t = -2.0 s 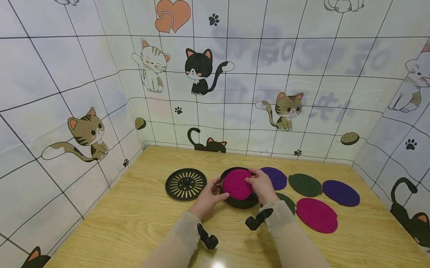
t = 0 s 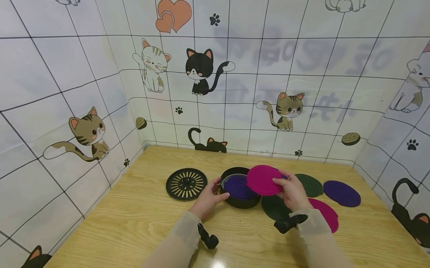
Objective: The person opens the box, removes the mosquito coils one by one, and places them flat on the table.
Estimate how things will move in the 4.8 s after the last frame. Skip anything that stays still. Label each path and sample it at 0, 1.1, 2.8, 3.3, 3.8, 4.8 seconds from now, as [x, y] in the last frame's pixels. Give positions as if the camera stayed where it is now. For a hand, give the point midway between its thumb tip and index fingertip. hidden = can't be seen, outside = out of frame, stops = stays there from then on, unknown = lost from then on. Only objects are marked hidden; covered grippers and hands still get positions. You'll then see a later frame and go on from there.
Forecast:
pink mosquito coil: [265, 180] [327, 196] hidden [363, 226] stops
right hand: [280, 174] [342, 191] unknown

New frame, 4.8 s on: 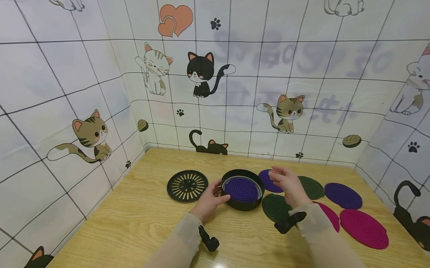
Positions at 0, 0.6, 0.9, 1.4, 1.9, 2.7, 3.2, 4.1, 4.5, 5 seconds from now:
right hand: [274, 169] [255, 172] [252, 174] [249, 177] unknown

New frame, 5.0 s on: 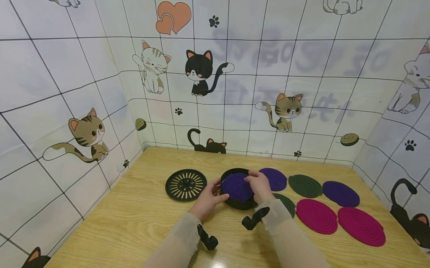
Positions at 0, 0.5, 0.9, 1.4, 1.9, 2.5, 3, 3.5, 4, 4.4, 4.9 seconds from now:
purple mosquito coil: [238, 186] [238, 186] [238, 186] [238, 186] [238, 186] [241, 182] [254, 185] [268, 194] [281, 214] hidden hidden
right hand: [250, 175] [249, 177] [249, 176] [249, 176] [248, 177] [254, 174] [267, 177] [282, 186] [293, 203] unknown

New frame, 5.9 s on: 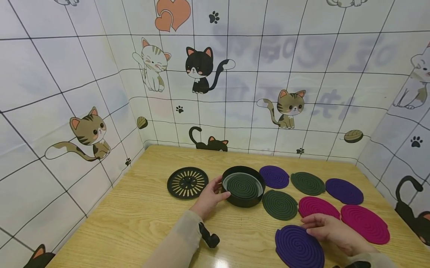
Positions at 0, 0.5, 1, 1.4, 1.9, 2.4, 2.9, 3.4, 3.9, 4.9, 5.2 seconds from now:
right hand: [308, 228] [302, 210] [269, 183] [256, 173] [254, 171] [251, 173] [249, 174] [249, 173] [251, 170] [255, 173] [254, 173]

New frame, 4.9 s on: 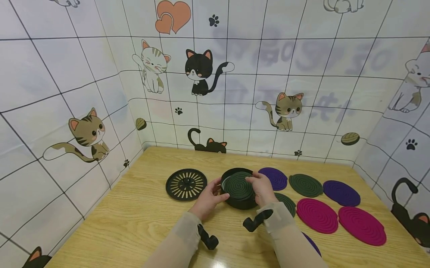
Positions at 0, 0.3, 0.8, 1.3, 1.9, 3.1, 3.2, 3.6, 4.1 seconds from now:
dark green mosquito coil: [239, 185] [239, 185] [239, 185] [239, 185] [239, 185] [239, 185] [239, 185] [241, 184] [250, 179]

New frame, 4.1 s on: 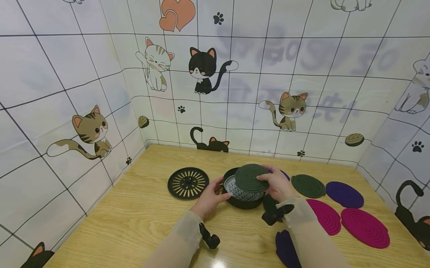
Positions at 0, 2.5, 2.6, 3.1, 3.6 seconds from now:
dark green mosquito coil: [253, 179] [347, 250] [350, 253] [351, 256] [352, 257]
right hand: [262, 170] [351, 238] [353, 241] [353, 243] unknown

